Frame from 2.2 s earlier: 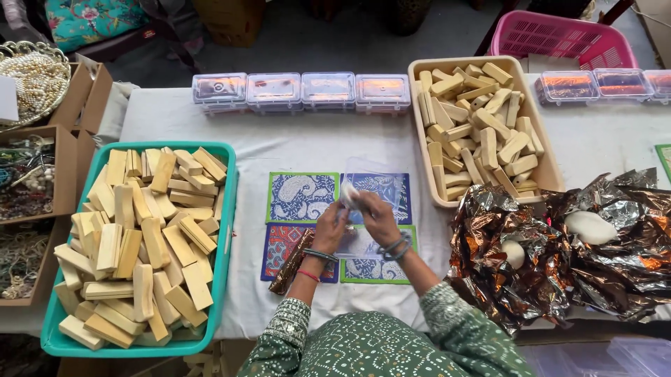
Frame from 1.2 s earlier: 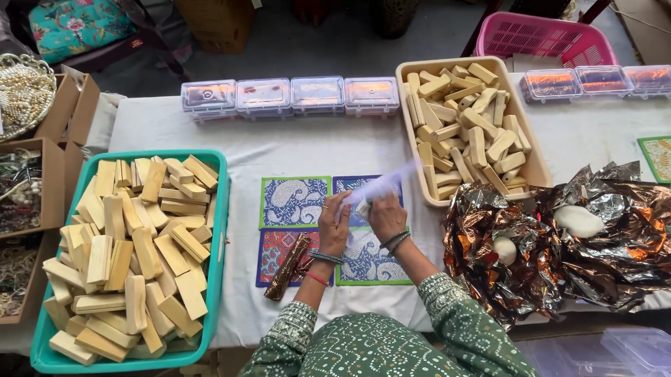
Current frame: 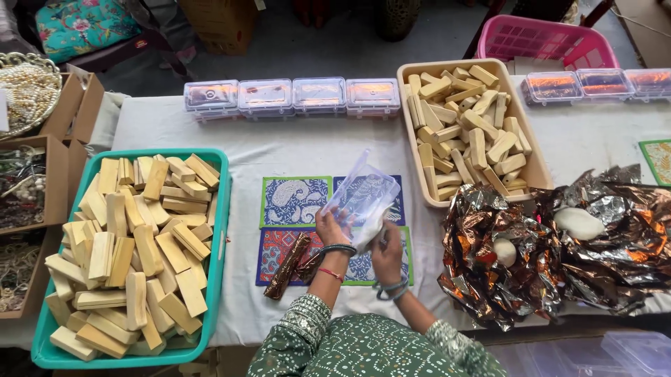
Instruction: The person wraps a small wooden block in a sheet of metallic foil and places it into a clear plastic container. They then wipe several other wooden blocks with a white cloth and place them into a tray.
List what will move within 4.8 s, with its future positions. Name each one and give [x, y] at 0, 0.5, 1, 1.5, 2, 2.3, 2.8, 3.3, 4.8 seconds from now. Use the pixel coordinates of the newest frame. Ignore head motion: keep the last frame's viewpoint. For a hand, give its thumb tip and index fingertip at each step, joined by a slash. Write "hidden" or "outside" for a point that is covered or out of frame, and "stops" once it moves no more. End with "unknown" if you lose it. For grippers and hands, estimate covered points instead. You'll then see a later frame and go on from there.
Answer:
clear plastic container with hinged lid: [363, 206] [369, 215] [373, 223] [369, 196] [358, 203] [359, 201] [358, 199] [358, 196] [347, 191]
white cloth: [370, 232] [398, 222] [400, 213] [361, 256] [409, 264] stops
copper foil-wrapped block: [309, 267] [309, 267] [309, 267] [309, 267] [309, 267] [309, 267] [309, 267] [332, 234] [317, 241]
left hand: [327, 209]/[329, 205] [327, 208]/[333, 208] [342, 212]/[347, 209] [335, 200]/[331, 188] [318, 195]/[318, 190] [325, 193]/[319, 186] [312, 219]/[313, 216] [335, 232]/[336, 218] [326, 273]/[320, 254]
right hand: [377, 232]/[385, 218] [415, 216]/[412, 200] [407, 192]/[393, 186] [360, 228]/[351, 233] [398, 208]/[405, 204] [383, 202]/[384, 205] [380, 200]/[385, 201] [380, 176]/[384, 177] [328, 258]/[319, 247]

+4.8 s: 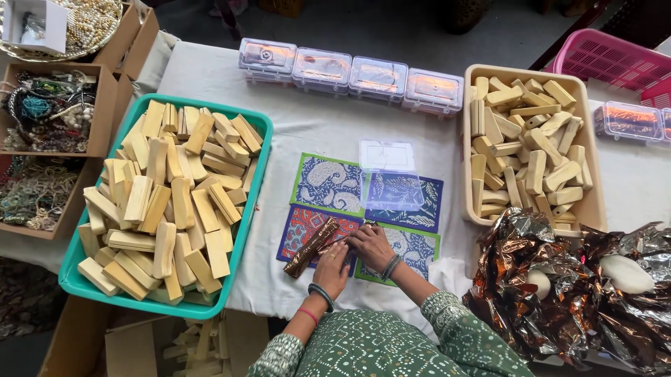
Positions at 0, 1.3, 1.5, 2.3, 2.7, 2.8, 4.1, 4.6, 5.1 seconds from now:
copper foil-wrapped block: [354, 238] [396, 200] [391, 192] [385, 174] [387, 172] [387, 171] [384, 166] [381, 172] [380, 172]
left hand: [348, 266]/[346, 246] [371, 224]/[360, 202] [378, 225]/[371, 197] [378, 217]/[374, 198] [378, 204]/[371, 181] [376, 202]/[370, 182] [367, 198]/[362, 180] [363, 192]/[364, 180] [362, 193]/[362, 182]
right hand: [353, 252]/[346, 239] [404, 202]/[405, 190] [398, 195]/[399, 183] [390, 195]/[388, 184] [389, 197]/[386, 184] [391, 196]/[386, 181] [403, 190]/[398, 178] [394, 184]/[388, 177] [395, 185]/[389, 174]

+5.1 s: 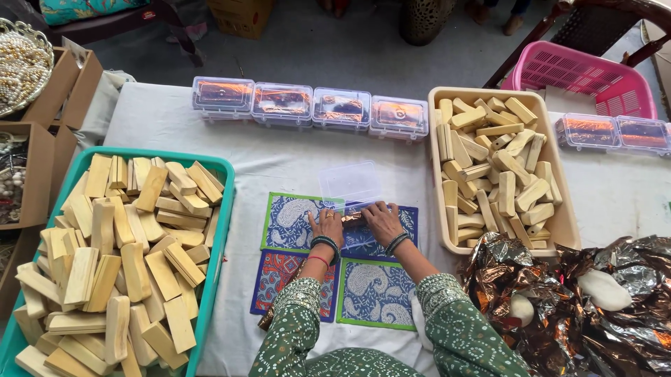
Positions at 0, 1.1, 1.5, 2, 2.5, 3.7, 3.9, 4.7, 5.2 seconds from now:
copper foil-wrapped block: [282, 296] [282, 296] [282, 296] [282, 296] [282, 296] [285, 297] [285, 299] [319, 278] [360, 225]
left hand: [338, 228]/[337, 217] [338, 222]/[336, 210] [333, 219]/[335, 211] [335, 219]/[333, 210] [332, 221]/[333, 213] [260, 307]/[261, 292] [267, 304]/[268, 292] [259, 286]/[262, 276] [353, 272]/[348, 243]
right hand: [371, 219]/[363, 208] [372, 218]/[363, 202] [380, 210]/[374, 199] [379, 212]/[373, 202] [384, 213]/[379, 206] [297, 291]/[285, 282] [300, 292]/[287, 285] [338, 286]/[335, 274] [381, 224]/[376, 217]

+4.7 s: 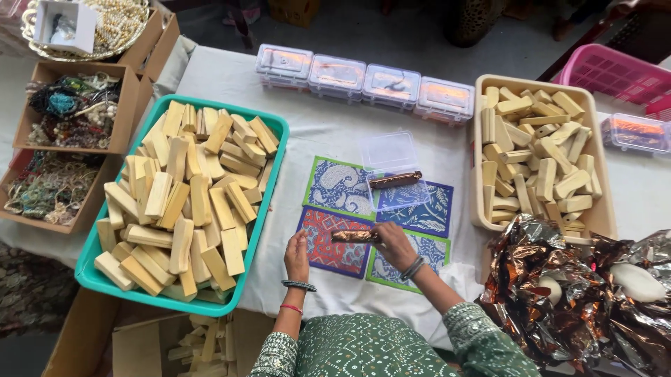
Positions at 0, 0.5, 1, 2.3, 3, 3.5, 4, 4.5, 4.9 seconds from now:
copper foil-wrapped block: [355, 237] [397, 194] [390, 194] [397, 192] [395, 193] [389, 203] stops
left hand: [301, 238]/[303, 230] [388, 234]/[385, 207] [384, 229]/[380, 211] [385, 219]/[378, 199] [373, 216]/[377, 199] [361, 207]/[364, 189] stops
right hand: [373, 244]/[372, 232] [418, 194]/[414, 186] [406, 195]/[401, 185] [427, 200]/[420, 188] [415, 196]/[416, 181] [420, 202]/[422, 191] [416, 198]/[419, 185] [419, 205]/[420, 203] [418, 205]/[419, 205]

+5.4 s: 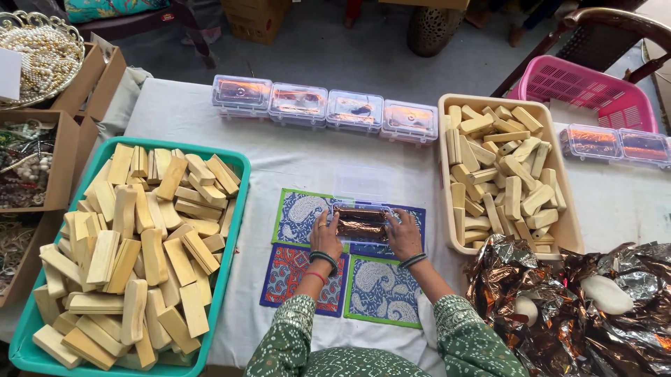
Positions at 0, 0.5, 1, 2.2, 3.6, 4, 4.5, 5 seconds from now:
clear plastic container with hinged lid: [362, 223] [362, 223] [363, 225] [366, 229] [368, 230] [364, 232] [357, 244] [330, 250]
copper foil-wrapped block: [362, 216] [362, 216] [362, 216] [362, 216] [362, 216] [362, 216] [358, 225] [336, 232]
copper foil-wrapped block: [361, 230] [361, 230] [361, 230] [361, 230] [361, 230] [361, 230] [357, 239] [336, 245]
left hand: [334, 238]/[336, 212] [335, 236]/[335, 211] [345, 250]/[332, 223] [335, 231]/[330, 223] [344, 244]/[342, 223] [342, 239]/[325, 216] [332, 242]/[324, 231] [311, 249]/[305, 238]
right hand: [387, 227]/[388, 212] [387, 229]/[388, 215] [391, 192]/[401, 186] [388, 235]/[400, 220] [387, 240]/[390, 235] [387, 241]/[388, 235] [385, 250]/[387, 242] [365, 252]/[363, 253]

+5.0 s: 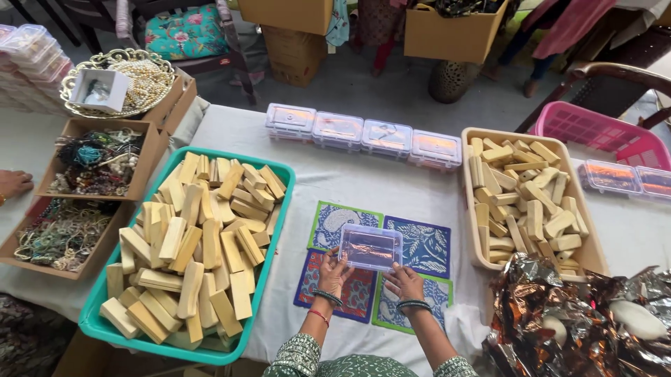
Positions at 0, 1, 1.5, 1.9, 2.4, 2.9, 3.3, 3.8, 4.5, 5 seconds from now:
clear plastic container with hinged lid: [370, 248] [391, 210] [451, 159] [453, 147] [451, 140] stops
white cloth: [464, 325] [464, 325] [464, 325] [464, 325] [464, 325] [464, 325] [464, 325] [484, 322] [467, 317] [450, 294]
copper foil-wrapped block: [370, 242] [393, 208] [452, 158] [453, 147] [449, 142] [447, 146] hidden hidden hidden hidden
copper foil-wrapped block: [369, 256] [391, 221] [448, 169] [451, 157] [448, 152] [445, 156] hidden hidden hidden hidden
left hand: [345, 257]/[339, 248] [344, 281]/[335, 260] [347, 281]/[339, 257] [348, 284]/[339, 261] [350, 287]/[342, 266] [343, 288]/[335, 266] [346, 280]/[337, 260] [339, 285]/[332, 264] [308, 309]/[299, 298] [254, 258]/[247, 249]
right hand: [396, 264]/[394, 266] [418, 230]/[417, 233] [473, 178]/[469, 181] [478, 162]/[473, 165] [474, 158]/[474, 159] [431, 180]/[443, 161] [415, 281]/[418, 288] [501, 331]/[497, 336] [467, 343]/[453, 306] [463, 305]/[459, 287]

